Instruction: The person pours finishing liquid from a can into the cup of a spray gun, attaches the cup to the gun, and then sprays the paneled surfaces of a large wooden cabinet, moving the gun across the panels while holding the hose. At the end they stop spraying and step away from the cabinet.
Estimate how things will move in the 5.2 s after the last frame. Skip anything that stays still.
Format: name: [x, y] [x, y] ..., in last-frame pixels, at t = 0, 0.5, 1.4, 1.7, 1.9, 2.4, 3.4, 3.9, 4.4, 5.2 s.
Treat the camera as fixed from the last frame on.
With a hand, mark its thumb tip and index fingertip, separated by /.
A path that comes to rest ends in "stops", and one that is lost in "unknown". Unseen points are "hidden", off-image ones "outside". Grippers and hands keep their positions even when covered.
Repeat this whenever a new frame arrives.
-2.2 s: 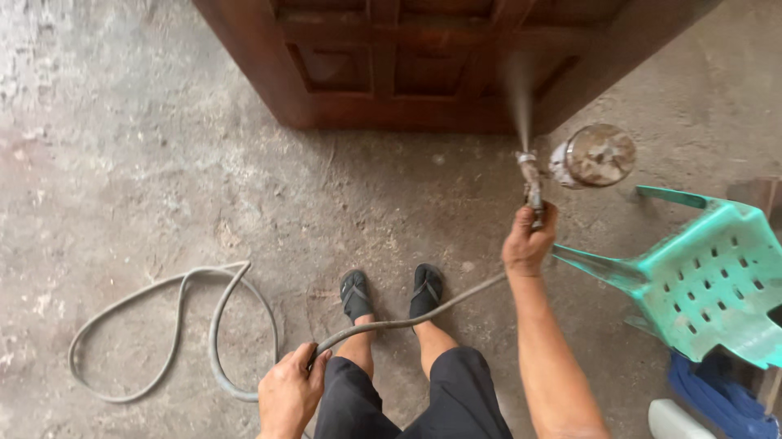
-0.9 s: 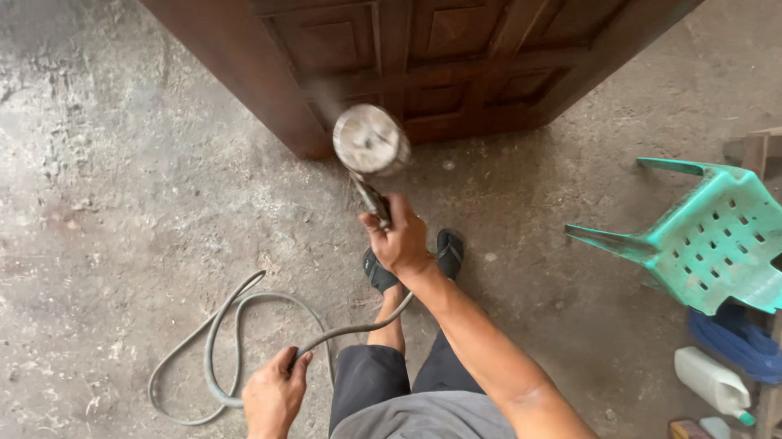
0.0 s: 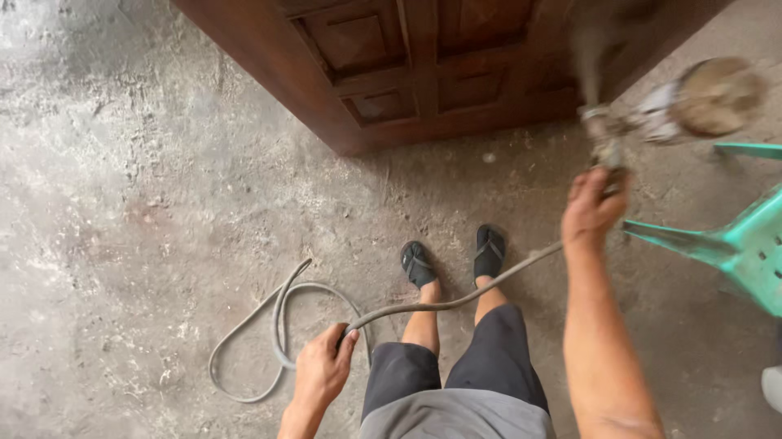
metal spray gun with paint cup: [641, 126] [391, 174] [712, 122] [508, 138] [428, 161] [432, 101] hidden hidden outside [427, 28]
long gray air hose: [360, 322] [348, 318] [371, 305] [360, 310] [354, 316] [327, 332] [190, 341] [151, 357] [158, 333] [239, 263]
left hand: [355, 331]/[348, 330] [345, 326]/[337, 327] [364, 319]/[355, 317] [353, 322]/[343, 321] [346, 329]/[338, 328] [319, 342]/[311, 335] [250, 255]/[246, 244] [202, 261]/[202, 248] [239, 240]/[224, 229] [234, 273]/[218, 259]
right hand: [599, 166]/[595, 168] [391, 221]/[403, 200] [634, 159]/[639, 149] [484, 177]/[493, 155] [412, 203]/[419, 171] [416, 174]/[418, 174] unknown

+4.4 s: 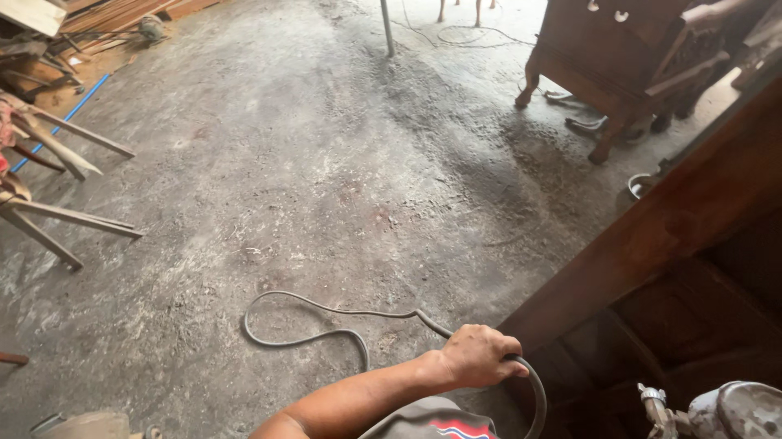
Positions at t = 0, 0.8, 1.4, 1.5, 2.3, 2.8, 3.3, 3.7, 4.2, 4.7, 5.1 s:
metal spray gun with paint cup: [706, 417] outside outside outside outside outside outside outside [644, 422] outside outside
long gray air hose: [445, 333] [517, 378] [515, 397] [517, 401] [511, 371] [512, 379] [522, 398] [513, 371] [511, 374] [527, 398] [517, 383]
left hand: [525, 373]/[515, 356] [515, 379]/[511, 365] [511, 393]/[507, 379] [513, 399]/[509, 385] [505, 366]/[499, 353] [507, 374]/[500, 360] [516, 393]/[509, 379] [508, 369]/[500, 355] [508, 369]/[499, 356] [521, 392]/[513, 377] [509, 380]/[499, 365]
right hand: [635, 411]/[634, 408] outside outside outside outside outside outside outside [598, 432]/[612, 437] outside outside

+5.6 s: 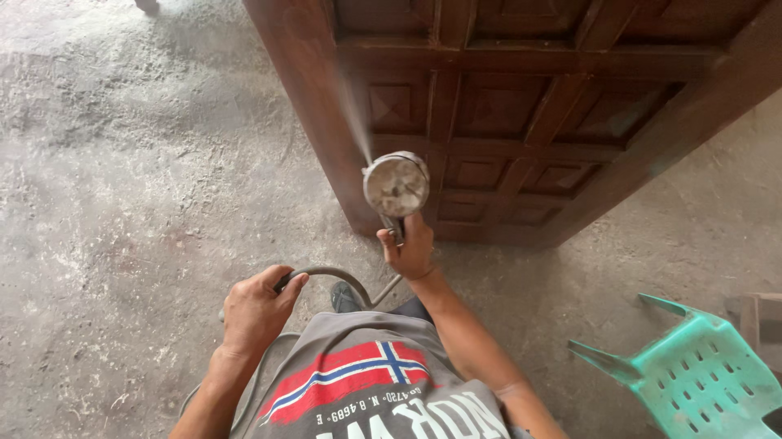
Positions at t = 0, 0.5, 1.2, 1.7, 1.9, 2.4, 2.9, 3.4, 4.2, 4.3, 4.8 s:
metal spray gun with paint cup: [395, 195] [546, 152] [723, 106] [399, 112] [418, 149] [672, 168] [522, 129] [444, 120] [671, 116] [591, 105] [387, 112]
long gray air hose: [313, 271] [323, 248] [333, 225] [305, 214] [305, 212] [342, 219] [311, 213] [313, 207] [325, 199] [317, 199] [309, 196]
left hand: [304, 275]/[292, 272] [310, 253]/[301, 247] [320, 228]/[316, 223] [291, 215]/[286, 214] [291, 213]/[282, 211] [326, 223]/[317, 218] [300, 216]/[292, 214] [301, 211]/[293, 209] [310, 204]/[302, 202] [301, 204]/[295, 202] [295, 200]/[287, 198]
right hand: [381, 229]/[397, 200] [510, 207]/[512, 210] [687, 149]/[653, 179] [386, 180]/[402, 178] [394, 196]/[417, 184] [599, 205]/[607, 206] [479, 184]/[488, 178] [419, 174]/[433, 160] [587, 161]/[596, 156] [524, 158]/[539, 149] [371, 160]/[393, 132]

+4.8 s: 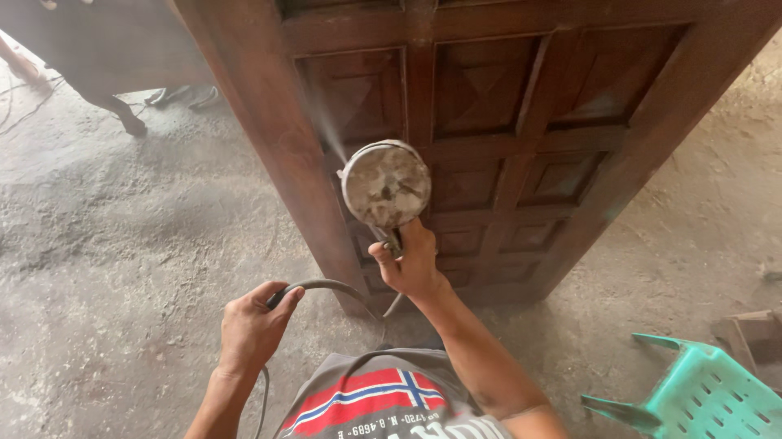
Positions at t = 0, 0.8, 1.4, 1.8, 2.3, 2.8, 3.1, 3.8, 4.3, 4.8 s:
metal spray gun with paint cup: [384, 199] outside [428, 75] [511, 64] outside [583, 33] [393, 19] outside outside outside
long gray air hose: [313, 284] [354, 250] [320, 251] [321, 247] [354, 240] [322, 243] [316, 242] [347, 226] [302, 222] [304, 215]
left hand: [300, 290]/[291, 289] [336, 260]/[328, 252] [306, 259]/[301, 254] [310, 253]/[305, 250] [340, 249]/[334, 245] [309, 252]/[303, 252] [303, 250]/[297, 249] [331, 235]/[324, 231] [287, 232]/[283, 231] [288, 225]/[284, 224]
right hand: [375, 242]/[390, 215] [719, 160]/[710, 173] [418, 168]/[430, 173] [475, 150]/[479, 158] [711, 126]/[697, 145] [536, 124]/[532, 137] [385, 124]/[402, 122] outside [488, 27]/[486, 54] outside/[543, 23]

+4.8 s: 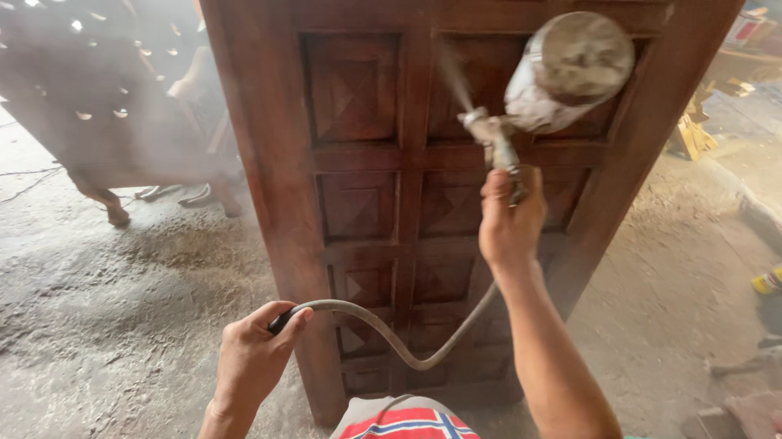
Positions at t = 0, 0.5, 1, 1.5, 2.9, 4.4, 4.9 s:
metal spray gun with paint cup: [533, 112] [753, 123] [658, 57] [406, 19] [559, 436] outside outside
long gray air hose: [319, 305] [362, 297] [338, 298] [312, 299] outside outside outside
left hand: [306, 313]/[300, 313] [347, 304]/[337, 303] [322, 307]/[315, 306] [298, 311]/[293, 312] outside outside outside
right hand: [498, 171]/[497, 182] [696, 156]/[677, 174] [618, 114]/[599, 129] [416, 82]/[400, 87] outside outside outside

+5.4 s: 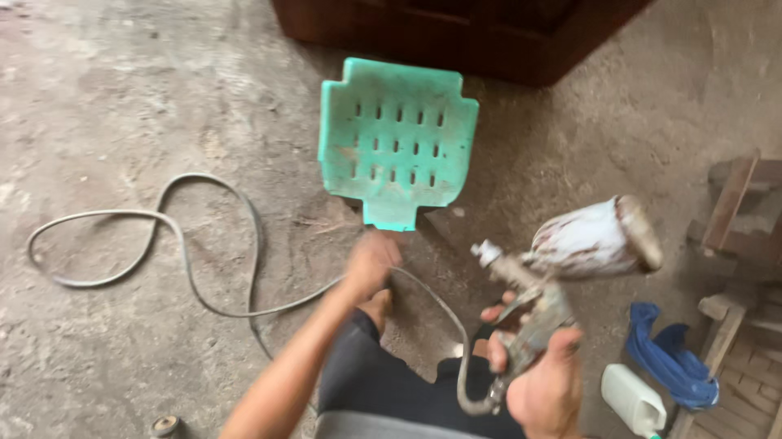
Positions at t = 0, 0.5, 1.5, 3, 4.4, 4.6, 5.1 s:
long gray air hose: [332, 284] [270, 363] hidden hidden hidden hidden hidden
left hand: [393, 256]/[399, 235] [411, 385]/[377, 330] unknown

